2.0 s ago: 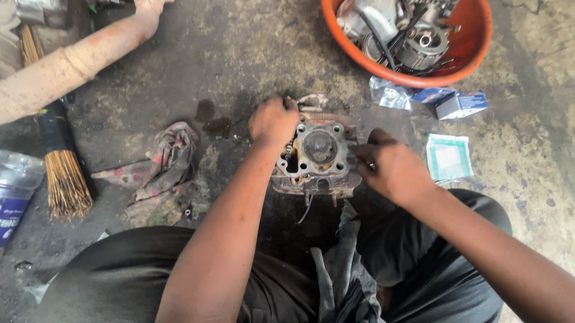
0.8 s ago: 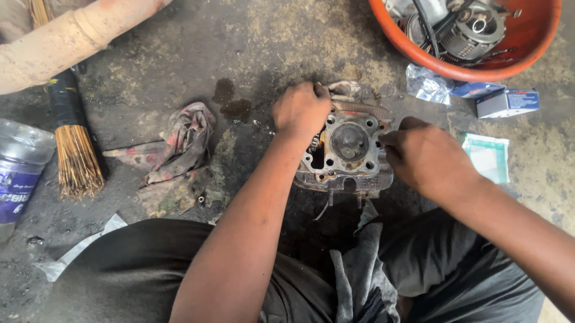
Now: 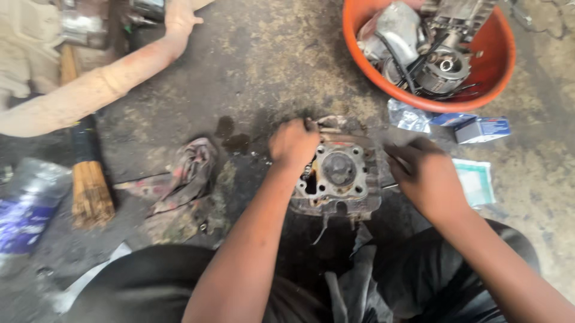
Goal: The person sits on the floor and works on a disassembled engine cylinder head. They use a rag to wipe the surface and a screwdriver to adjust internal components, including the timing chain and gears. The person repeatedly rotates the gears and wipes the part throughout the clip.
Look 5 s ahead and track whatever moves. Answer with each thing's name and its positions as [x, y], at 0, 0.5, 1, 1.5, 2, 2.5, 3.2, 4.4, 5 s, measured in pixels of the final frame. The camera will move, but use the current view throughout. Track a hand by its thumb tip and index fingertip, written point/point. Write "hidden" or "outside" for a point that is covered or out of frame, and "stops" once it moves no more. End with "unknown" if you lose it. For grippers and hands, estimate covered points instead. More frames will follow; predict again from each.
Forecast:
small metal scraper blade: [386, 151] [369, 174] [367, 164] [371, 160] hidden hidden hidden hidden hidden
right hand: [388, 159]/[384, 145] [374, 183]/[367, 171] [375, 175]/[367, 164] [380, 167]/[374, 158] [380, 182]/[392, 180] [392, 164]/[381, 148] [374, 182]/[358, 157] [369, 192]/[363, 154] [367, 190]/[362, 150]

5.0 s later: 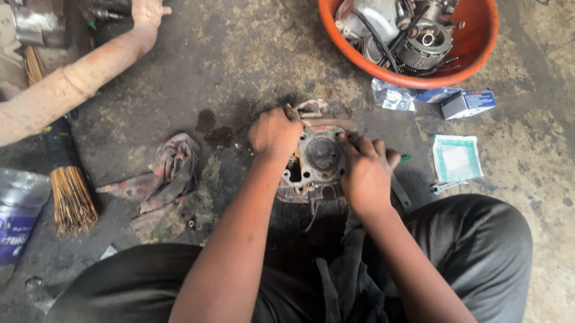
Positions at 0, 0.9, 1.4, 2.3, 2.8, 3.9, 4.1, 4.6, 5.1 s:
left hand: [291, 108]/[283, 120] [291, 110]/[285, 124] [291, 111]/[285, 126] [289, 107]/[282, 121] [287, 108]/[279, 121] [268, 149]/[260, 176] stops
right hand: [352, 180]/[343, 140] [366, 198]/[345, 163] [360, 187]/[346, 150] [354, 199]/[342, 167] [350, 212]/[338, 175] [354, 202]/[339, 167] [346, 205]/[336, 173] [348, 196]/[341, 168] [354, 188]/[348, 152]

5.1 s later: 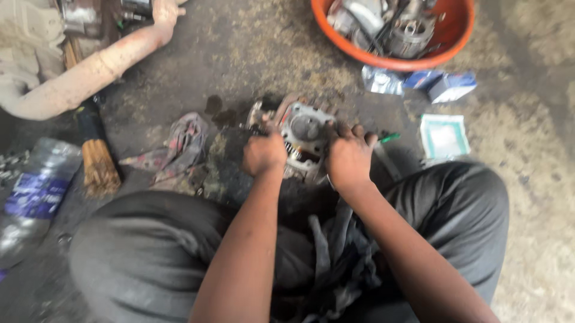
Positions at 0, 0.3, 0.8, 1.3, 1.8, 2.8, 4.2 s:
left hand: [265, 121]/[263, 149] [267, 121]/[262, 148] [266, 119]/[264, 147] [266, 122]/[263, 145] [266, 120]/[260, 143] [267, 121]/[258, 144] [268, 109]/[259, 130]
right hand: [338, 156]/[332, 125] [336, 158]/[328, 130] [338, 159]/[333, 130] [345, 160]/[326, 135] [346, 168]/[334, 151] [355, 157]/[340, 129] [336, 143]/[335, 139]

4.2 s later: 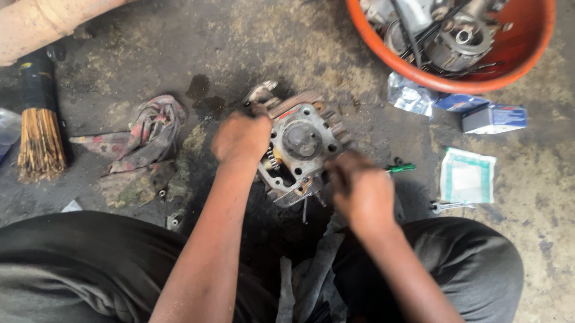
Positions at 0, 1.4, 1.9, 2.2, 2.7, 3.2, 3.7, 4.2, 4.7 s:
small metal scraper blade: hidden [323, 152] [327, 138] [323, 146] [317, 160] [322, 148] [327, 136] hidden hidden
right hand: [334, 168]/[334, 162] [332, 159]/[337, 155] [329, 144]/[335, 145] [333, 147]/[337, 146] [323, 156]/[328, 155] [325, 159]/[329, 158] [329, 148]/[334, 152] [331, 146]/[336, 145] [328, 159]/[332, 155]

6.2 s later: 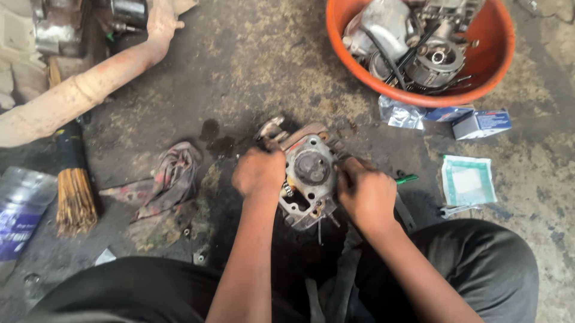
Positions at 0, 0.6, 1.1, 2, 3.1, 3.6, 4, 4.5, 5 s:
engine cylinder head: [308, 175] [307, 173] [308, 178] [308, 171] [311, 179] [313, 187] stops
dark grey rag: [337, 289] [337, 289] [337, 289] [337, 289] [337, 289] [337, 289] outside [313, 282] [342, 146]
small metal scraper blade: [336, 164] [336, 165] hidden hidden [386, 149] hidden hidden hidden hidden
left hand: [269, 144]/[257, 165] [271, 143]/[259, 159] [269, 143]/[256, 162] [270, 139]/[258, 157] [263, 162]/[255, 173] [271, 178]/[261, 179] [268, 167]/[262, 175] [269, 164]/[265, 174] [290, 155]/[270, 174]
right hand: [337, 178]/[343, 177] [338, 175]/[340, 175] [332, 175]/[339, 175] [337, 182]/[338, 179] [392, 154]/[389, 152] [375, 263]/[376, 248] outside outside/[293, 306] [333, 162]/[349, 139]

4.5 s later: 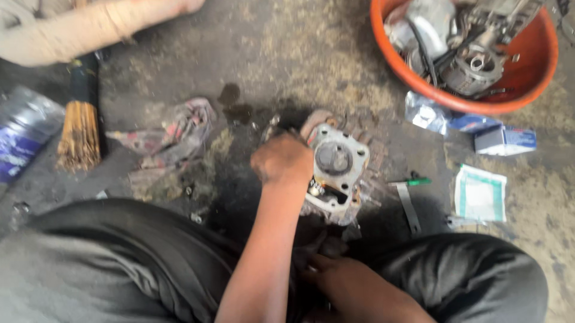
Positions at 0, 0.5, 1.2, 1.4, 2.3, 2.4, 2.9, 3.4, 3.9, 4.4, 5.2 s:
engine cylinder head: [333, 167] [334, 170] [333, 168] [331, 167] [327, 162] [333, 161] [329, 166] [330, 167] [335, 160] [354, 188] [345, 178]
dark grey rag: [314, 269] [369, 136] [383, 174] [412, 168] [354, 190] [359, 275] outside outside outside outside hidden
left hand: [294, 142]/[285, 153] [317, 136]/[291, 154] [305, 132]/[285, 154] [304, 130]/[284, 152] [306, 130]/[278, 150] [304, 127]/[276, 147] [302, 129]/[276, 149] [303, 130]/[279, 150] [306, 128]/[286, 148] [328, 204]/[300, 199] [329, 198]/[302, 204]
right hand: [320, 312]/[296, 283] [362, 147]/[381, 128] [357, 200]/[361, 192] [429, 145]/[424, 144] [374, 238]/[375, 219] [389, 283]/[388, 254] [367, 297]/[370, 281] [383, 194]/[391, 175] [388, 193]/[387, 187] [436, 170]/[435, 168] [402, 161]/[398, 173]

